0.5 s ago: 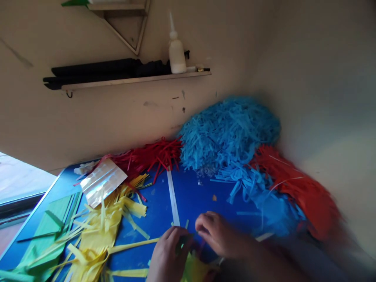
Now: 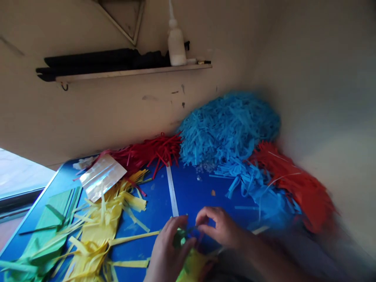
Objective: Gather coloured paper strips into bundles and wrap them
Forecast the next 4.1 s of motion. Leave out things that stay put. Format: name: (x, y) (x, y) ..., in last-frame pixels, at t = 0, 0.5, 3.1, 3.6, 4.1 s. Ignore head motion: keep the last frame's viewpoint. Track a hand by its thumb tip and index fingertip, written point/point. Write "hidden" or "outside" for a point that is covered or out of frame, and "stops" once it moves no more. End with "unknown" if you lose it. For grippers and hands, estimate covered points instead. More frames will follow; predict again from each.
green paper strip bundle: (180, 238) (182, 240) hidden hidden (190, 238)
thin white ribbon: (273, 182) (273, 182) (264, 181) (265, 183) (214, 197)
right hand: (197, 226)/(196, 225) (200, 226)/(197, 228) (281, 147)/(283, 148) (283, 140)/(285, 143) (220, 196)/(220, 204)

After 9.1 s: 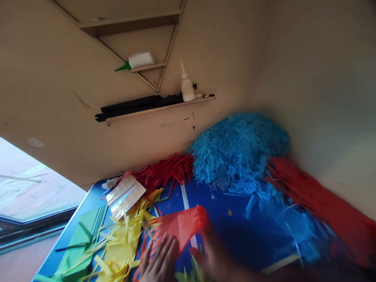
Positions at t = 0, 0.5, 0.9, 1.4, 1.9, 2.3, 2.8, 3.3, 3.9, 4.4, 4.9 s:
orange-red fringed paper bundle: (178, 227) (205, 227) (207, 231) (206, 231) (207, 233) (208, 233) (208, 233) (208, 227) stops
left hand: (170, 258)/(184, 242) (200, 248)/(210, 240) (192, 238)/(197, 237) (194, 234)/(196, 231) (196, 241)/(199, 245) (196, 232)/(197, 237) (196, 228)/(197, 238) (203, 241)/(206, 238) (197, 234)/(200, 235) (197, 227)/(195, 237) (201, 233)/(204, 234)
right hand: (201, 244)/(199, 222) (228, 249)/(218, 236) (219, 222)/(221, 228) (215, 221)/(218, 224) (220, 228)/(222, 234) (215, 221)/(218, 225) (216, 221)/(218, 225) (224, 237)/(215, 232) (219, 225)/(220, 228) (217, 219)/(220, 223) (215, 229)/(216, 229)

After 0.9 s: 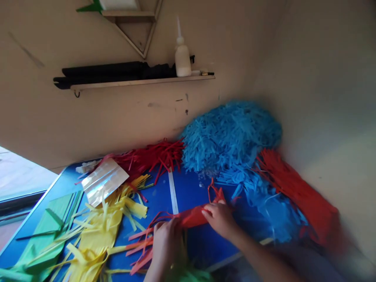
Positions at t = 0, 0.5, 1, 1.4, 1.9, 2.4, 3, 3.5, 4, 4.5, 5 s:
left hand: (176, 225)/(181, 223) (178, 221)/(181, 218) (180, 228)/(182, 231) (180, 218)/(181, 223) (180, 215)/(181, 224) (187, 227)/(191, 224) (181, 221)/(184, 222) (182, 214)/(179, 223) (185, 220)/(188, 220) (180, 219)/(185, 221) (179, 217)/(179, 220)
right hand: (204, 210)/(206, 215) (201, 208)/(203, 211) (205, 215)/(207, 221) (201, 208)/(203, 211) (201, 208)/(203, 212) (208, 224)/(199, 219) (204, 212)/(205, 215) (203, 206)/(205, 209) (200, 216)/(201, 216) (200, 211)/(203, 213) (205, 205)/(208, 208)

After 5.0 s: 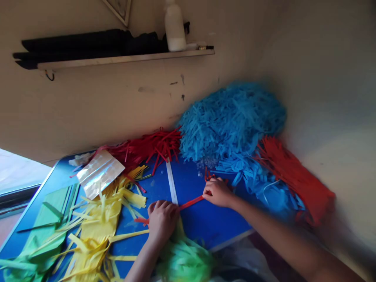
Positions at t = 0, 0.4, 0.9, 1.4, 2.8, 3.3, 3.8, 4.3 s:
orange-red fringed paper bundle: (190, 203) (189, 204) (188, 202) (191, 202) (209, 231) (200, 255) (138, 260) (164, 263)
left hand: (177, 207)/(178, 209) (178, 206)/(186, 206) (185, 206)/(187, 204) (180, 206)/(185, 208) (190, 213)/(195, 215) (184, 222)/(185, 221) (124, 225)/(127, 228) (171, 216)/(173, 216)
right hand: (204, 194)/(206, 197) (200, 200)/(200, 198) (193, 199)/(195, 199) (200, 197)/(201, 199) (195, 214)/(195, 217) (184, 220)/(186, 213) (162, 175)/(157, 176) (174, 215)/(174, 211)

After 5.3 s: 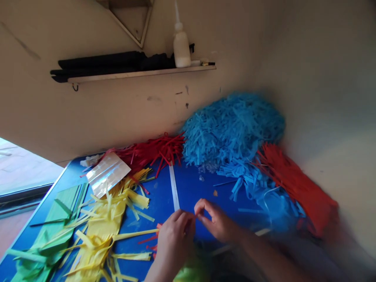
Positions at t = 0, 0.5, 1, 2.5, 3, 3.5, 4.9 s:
orange-red fringed paper bundle: (189, 230) (189, 228) (190, 230) hidden hidden (202, 229) hidden
thin white ribbon: (266, 195) (266, 195) (266, 195) (266, 195) (266, 189) (223, 189) (275, 181)
right hand: (198, 214)/(197, 215) (200, 215)/(199, 215) (200, 216)/(200, 219) (241, 178)/(239, 177) (263, 144)/(261, 145) (241, 187)/(241, 190) (270, 128)/(272, 129)

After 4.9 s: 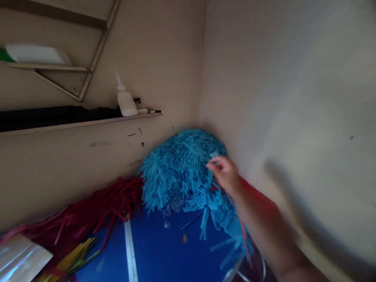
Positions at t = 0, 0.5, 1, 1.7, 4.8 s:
thin white ribbon: (230, 205) (196, 210) (210, 279) (215, 250) hidden
blue paper strip bundle: hidden hidden (174, 213) outside hidden
right hand: (210, 161)/(212, 161) (180, 142)/(179, 144) (159, 237)/(158, 241) outside (101, 211)/(106, 204)

